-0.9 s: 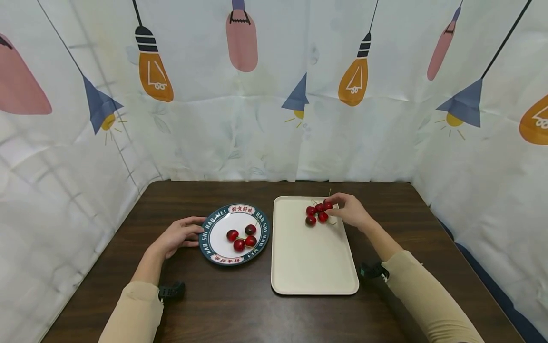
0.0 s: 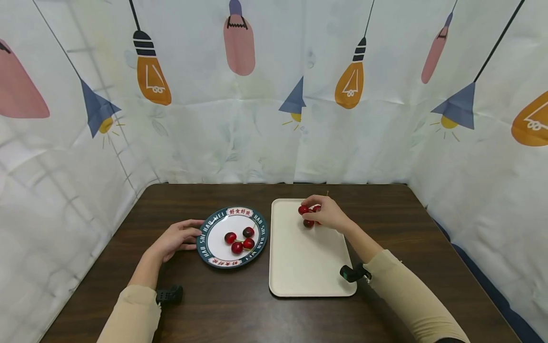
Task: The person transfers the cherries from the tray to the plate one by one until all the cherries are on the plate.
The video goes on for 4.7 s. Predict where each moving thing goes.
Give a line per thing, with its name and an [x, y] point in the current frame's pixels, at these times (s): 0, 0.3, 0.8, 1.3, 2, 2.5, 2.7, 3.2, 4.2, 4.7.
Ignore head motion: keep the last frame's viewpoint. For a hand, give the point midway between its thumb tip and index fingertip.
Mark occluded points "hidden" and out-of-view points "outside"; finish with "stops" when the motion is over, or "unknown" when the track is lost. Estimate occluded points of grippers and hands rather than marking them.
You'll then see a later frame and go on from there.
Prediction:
red cherry: [303, 210] [293, 213] [272, 219] [255, 228] [241, 235] stops
right hand: [294, 212] [283, 216] [261, 223] [243, 232] [231, 237] [244, 229] [251, 227] [272, 224] [305, 218] [312, 217]

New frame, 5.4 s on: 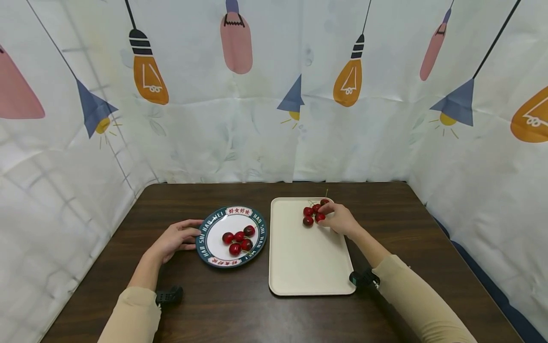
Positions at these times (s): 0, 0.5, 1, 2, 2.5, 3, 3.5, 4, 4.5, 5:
red cherry: [320, 217] [320, 216] [314, 212] [274, 221] [256, 227] [245, 227] [238, 227] [233, 225] [243, 224] [243, 224]
right hand: [311, 219] [311, 218] [304, 214] [263, 225] [244, 230] [233, 230] [226, 231] [221, 227] [225, 227] [239, 227]

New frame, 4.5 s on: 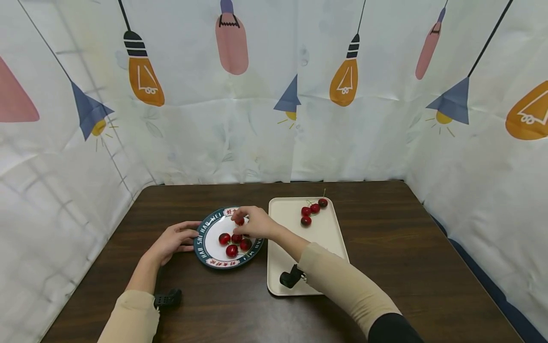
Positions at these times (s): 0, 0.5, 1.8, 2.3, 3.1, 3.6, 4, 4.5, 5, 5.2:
red cherry with a dark patch: [306, 221] [306, 221] [306, 221] [306, 221] [305, 220] [306, 220] [300, 217] [285, 217] [268, 216] [263, 218]
right hand: [223, 228] [236, 227] [285, 218] [298, 217] [297, 222] [295, 224] [290, 221] [275, 220] [257, 221] [251, 223]

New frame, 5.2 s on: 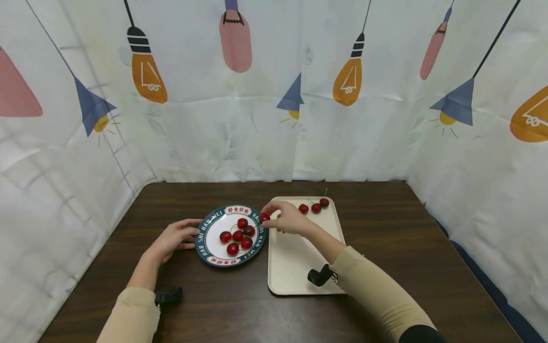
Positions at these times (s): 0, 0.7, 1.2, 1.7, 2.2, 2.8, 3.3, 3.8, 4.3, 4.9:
red cherry with a dark patch: [265, 217] [243, 226] [234, 225] [229, 227] stops
right hand: [252, 221] [231, 230] [221, 228] [219, 225] [231, 223] [254, 221] [270, 219] [290, 214] [311, 205] [317, 201]

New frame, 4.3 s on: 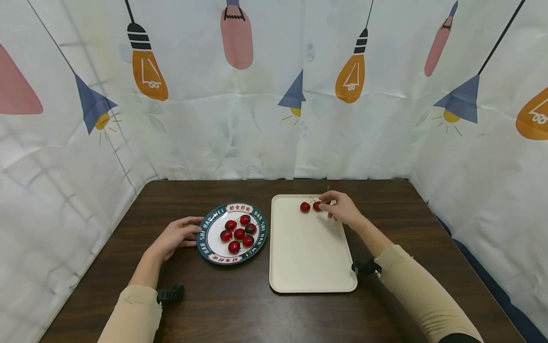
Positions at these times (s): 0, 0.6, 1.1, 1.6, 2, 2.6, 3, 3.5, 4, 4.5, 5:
dark red cherry: [326, 200] [326, 200] [326, 201] [326, 202] [325, 202] [319, 197] [311, 198] [298, 204] [283, 208] [269, 211] [258, 219]
right hand: [312, 204] [319, 199] [317, 202] [315, 204] [315, 204] [308, 199] [300, 200] [288, 205] [272, 211] [257, 216] [246, 222]

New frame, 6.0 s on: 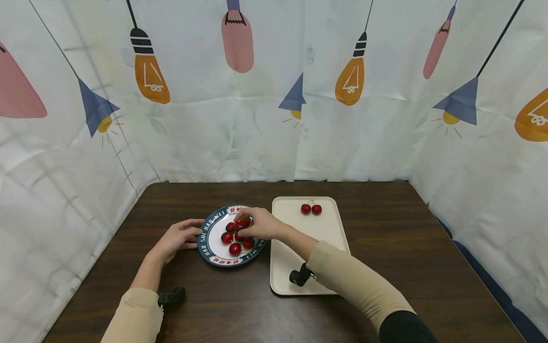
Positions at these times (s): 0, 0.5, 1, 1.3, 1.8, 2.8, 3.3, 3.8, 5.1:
red cherry: [317, 210] [317, 210] [317, 210] [317, 210] [317, 210] [317, 210] [316, 209] [315, 210] [307, 201]
right hand: [227, 230] [231, 226] [252, 220] [264, 216] [282, 211] [308, 203] [306, 209] [305, 213] [297, 203]

